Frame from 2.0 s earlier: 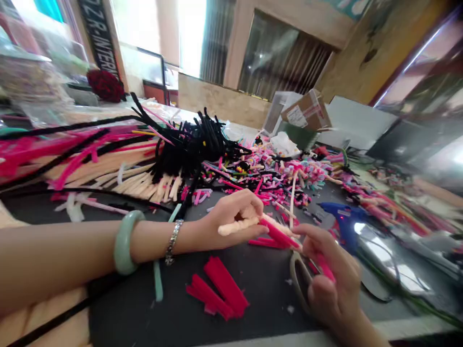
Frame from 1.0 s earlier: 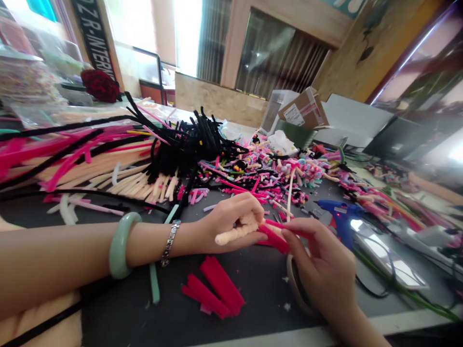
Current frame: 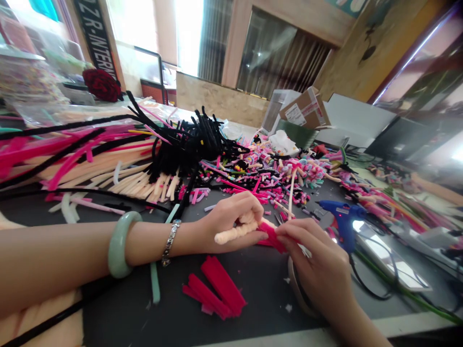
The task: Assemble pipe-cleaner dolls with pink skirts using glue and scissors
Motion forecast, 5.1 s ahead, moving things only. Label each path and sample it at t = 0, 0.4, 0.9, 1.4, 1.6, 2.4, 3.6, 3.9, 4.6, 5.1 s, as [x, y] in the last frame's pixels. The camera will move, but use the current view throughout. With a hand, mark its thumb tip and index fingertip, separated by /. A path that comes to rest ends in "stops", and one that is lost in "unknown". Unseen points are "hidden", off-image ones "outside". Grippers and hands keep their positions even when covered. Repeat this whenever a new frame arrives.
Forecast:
left hand: [268, 239]/[259, 223] [268, 232]/[258, 223] [267, 230]/[258, 224] [266, 230]/[257, 224] [267, 231]/[258, 224] [264, 227]/[254, 224] [262, 218]/[261, 214] [263, 218]/[261, 219] [263, 217]/[255, 218] [261, 216]/[254, 219]
right hand: [284, 234]/[276, 235] [285, 236]/[275, 235] [287, 238]/[274, 233] [279, 240]/[267, 229] [275, 242]/[268, 230] [274, 243]/[266, 231] [274, 245]/[268, 229] [273, 244]/[268, 228] [275, 243]/[265, 227] [275, 243]/[265, 233]

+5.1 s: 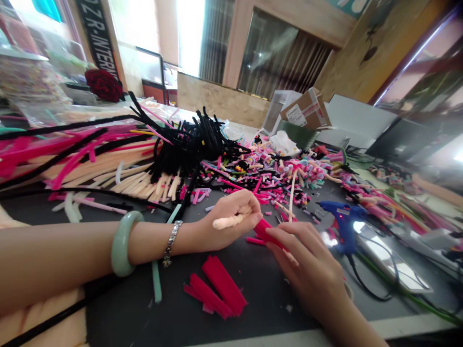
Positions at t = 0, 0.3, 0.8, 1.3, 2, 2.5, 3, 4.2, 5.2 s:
right hand: [275, 243]/[265, 233] [276, 243]/[269, 234] [277, 243]/[270, 233] [275, 244]/[266, 231] [274, 246]/[264, 230] [273, 247]/[262, 231] [272, 247]/[263, 228] [280, 246]/[270, 232] [334, 230]/[344, 243]

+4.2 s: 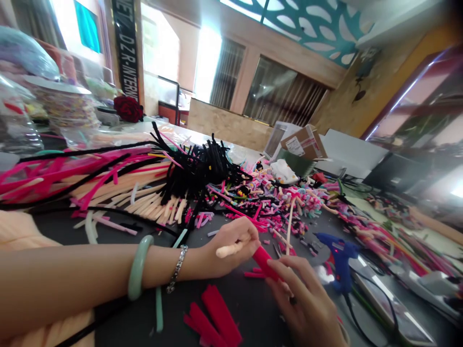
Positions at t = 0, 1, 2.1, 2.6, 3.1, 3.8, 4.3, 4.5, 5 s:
peach pipe-cleaner doll with pink skirt: [259, 254] [263, 256] [273, 240] [271, 223] [272, 225] [273, 229] stops
blue hot glue gun: [339, 250] [339, 250] [345, 247] [350, 251] [356, 272] [324, 278] [324, 278] [329, 276] [328, 276]
left hand: [262, 244]/[255, 247] [261, 242]/[254, 241] [272, 277]/[280, 254] [257, 245]/[277, 221] [261, 258]/[261, 223] [256, 253]/[259, 233] [254, 250]/[259, 238] stops
right hand: [278, 279]/[270, 264] [332, 264]/[344, 279] [333, 258]/[341, 260] [330, 262]/[333, 263] [319, 278]/[323, 277] [306, 287]/[306, 282] [307, 286]/[306, 278] stops

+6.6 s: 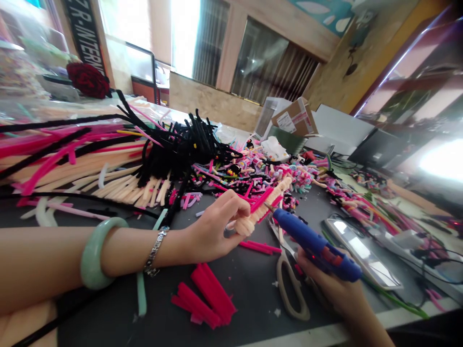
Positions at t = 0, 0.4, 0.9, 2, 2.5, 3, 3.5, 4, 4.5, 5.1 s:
blue hot glue gun: [316, 246] [315, 246] [313, 248] [312, 248] [311, 250] [310, 250] [309, 252] [308, 251] [307, 255] [304, 256]

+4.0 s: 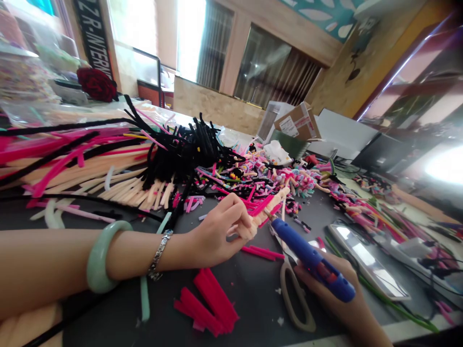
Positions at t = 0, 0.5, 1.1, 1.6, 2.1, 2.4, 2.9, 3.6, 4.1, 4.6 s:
blue hot glue gun: [312, 258] [310, 263] [308, 264] [308, 264] [306, 265] [304, 267] [302, 267] [315, 260] [312, 262] [311, 266]

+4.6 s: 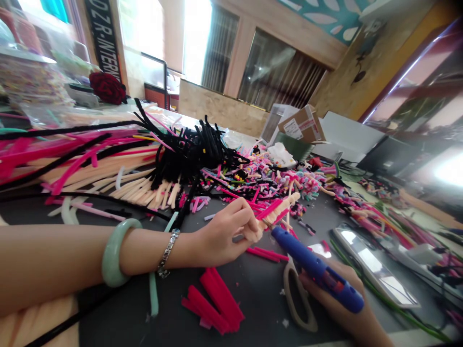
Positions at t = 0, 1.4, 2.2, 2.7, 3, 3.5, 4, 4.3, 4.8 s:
blue hot glue gun: [317, 268] [313, 271] [322, 268] [323, 266] [323, 266] [324, 261] [326, 260] [323, 260] [321, 267]
right hand: [302, 275]/[294, 259] [303, 275]/[294, 256] [303, 274]/[302, 266] [303, 270]/[303, 270] [303, 269]/[308, 277] [302, 267]/[304, 266] [303, 263]/[305, 266] [302, 264]/[309, 274] [301, 269]/[303, 271]

